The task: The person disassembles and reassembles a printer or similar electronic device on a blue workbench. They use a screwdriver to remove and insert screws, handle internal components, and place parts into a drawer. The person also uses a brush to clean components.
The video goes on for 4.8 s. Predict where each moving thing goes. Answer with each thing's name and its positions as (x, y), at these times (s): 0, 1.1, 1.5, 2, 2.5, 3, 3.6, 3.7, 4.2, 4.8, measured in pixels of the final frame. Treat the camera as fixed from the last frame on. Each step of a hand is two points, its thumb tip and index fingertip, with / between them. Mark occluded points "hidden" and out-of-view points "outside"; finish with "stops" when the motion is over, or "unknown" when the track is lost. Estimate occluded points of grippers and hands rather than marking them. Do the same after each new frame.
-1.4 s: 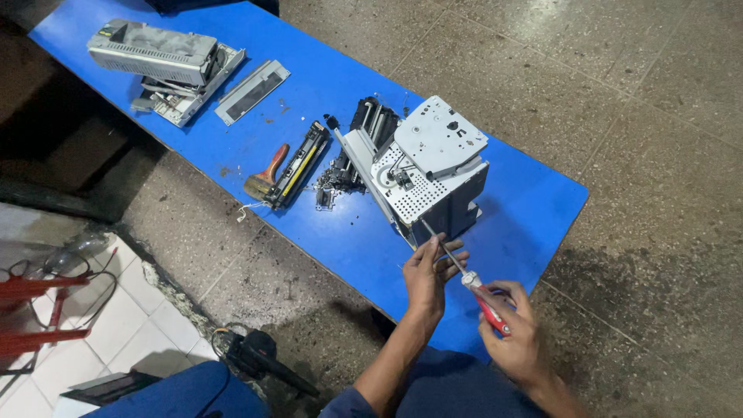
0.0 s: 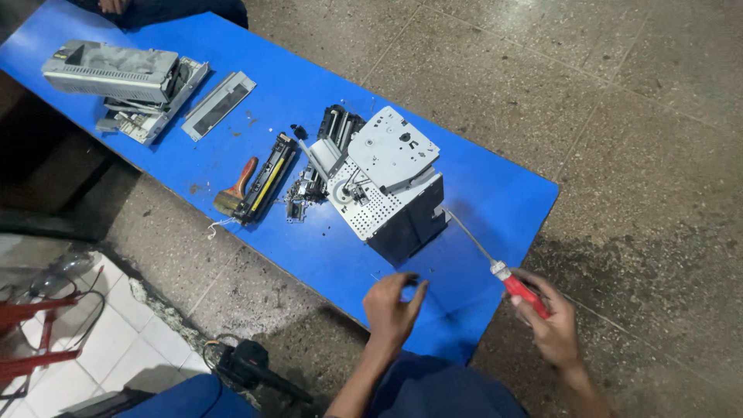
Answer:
red-handled screwdriver: (504, 274) (493, 244) (495, 241) (483, 253) (491, 235) (495, 238) (490, 235) (495, 228) (499, 224) (492, 223)
left hand: (418, 276)/(407, 270) (439, 190)/(426, 177) (433, 189)/(429, 179) (431, 190)/(432, 181) (442, 188)/(433, 182) (451, 194)/(440, 189) (455, 194)/(439, 189) (453, 193)/(440, 189) (458, 188)/(443, 186) (455, 185)/(440, 184)
right hand: (515, 298)/(516, 272) (504, 269)/(505, 241) (523, 257)/(502, 241) (490, 277)/(487, 247) (494, 258)/(488, 224) (512, 254)/(495, 225) (504, 258)/(500, 229) (503, 259)/(502, 226) (512, 258)/(506, 221) (511, 252)/(508, 216)

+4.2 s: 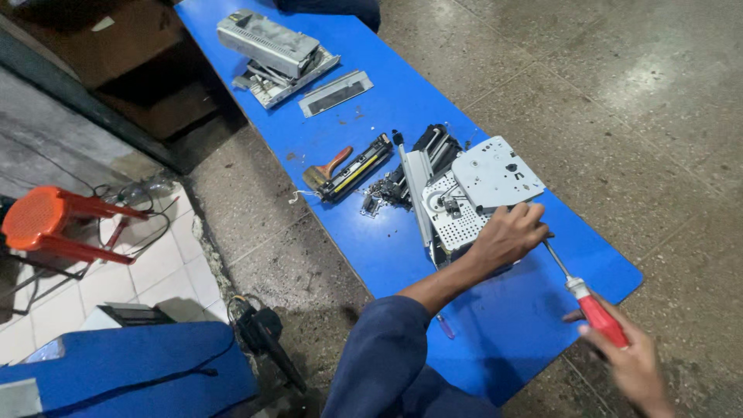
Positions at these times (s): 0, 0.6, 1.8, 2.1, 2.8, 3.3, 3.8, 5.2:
red-handled screwdriver: (579, 290) (567, 287) (581, 282) (580, 284) (573, 267) (580, 281) (582, 274) (504, 363)
left hand: (549, 241)/(533, 234) (547, 236)/(531, 230) (546, 244)/(547, 252) (544, 244)/(548, 244) (551, 236)/(552, 239) (538, 237)/(543, 230) (548, 237)/(547, 240) (420, 313)/(422, 317)
right hand: (583, 329)/(588, 289) (581, 323)/(588, 287) (590, 306)/(580, 276) (568, 296)/(579, 270) (570, 271)/(582, 239) (560, 263)/(558, 272) (558, 267)/(565, 273) (494, 360)/(498, 354)

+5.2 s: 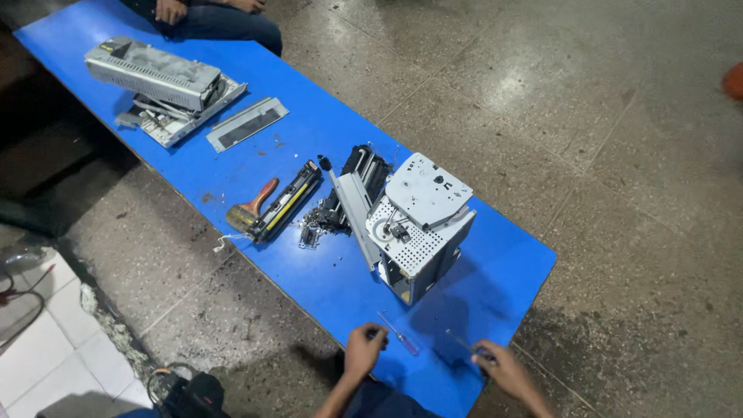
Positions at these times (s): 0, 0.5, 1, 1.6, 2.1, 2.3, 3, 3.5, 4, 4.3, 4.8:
red-handled screwdriver: (478, 352) (419, 329) (359, 306) (359, 306) (359, 306) (359, 306) (359, 306) (359, 306) (359, 306) (359, 306) (405, 289)
printer chassis with perforated metal side: (421, 224) (421, 224) (421, 224) (437, 230) (439, 238) (450, 240) (420, 231) (430, 228) (430, 226) (427, 225) (411, 201)
left hand: (391, 326)/(393, 329) (365, 297)/(363, 300) (372, 230)/(381, 223) (396, 252)/(403, 228) (409, 254)/(419, 236) (426, 258)/(434, 239) (385, 243)/(395, 234) (409, 235)/(416, 232) (409, 227)/(421, 221) (400, 217)/(417, 208) (386, 231)/(385, 186)
right hand: (468, 351)/(469, 345) (356, 319)/(361, 311) (387, 287)/(396, 276) (441, 286)/(439, 271) (484, 282)/(480, 280) (489, 283)/(489, 282) (450, 284)/(464, 267) (458, 284)/(459, 262) (437, 278)/(447, 262) (374, 337)/(377, 317) (420, 333)/(439, 326)

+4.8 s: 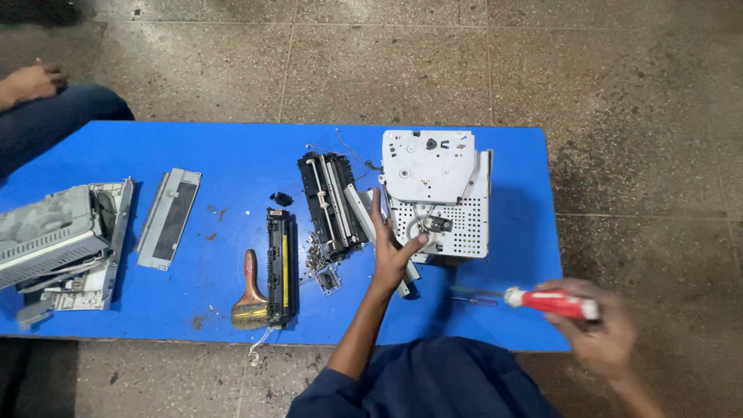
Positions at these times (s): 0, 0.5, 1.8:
red-handled screwdriver: (522, 298) (472, 232) (451, 210)
left hand: (428, 238)/(380, 188) (464, 245)/(393, 202) (448, 257)/(405, 227)
right hand: (546, 318)/(556, 297) (490, 250)/(511, 215) (474, 220)/(487, 187)

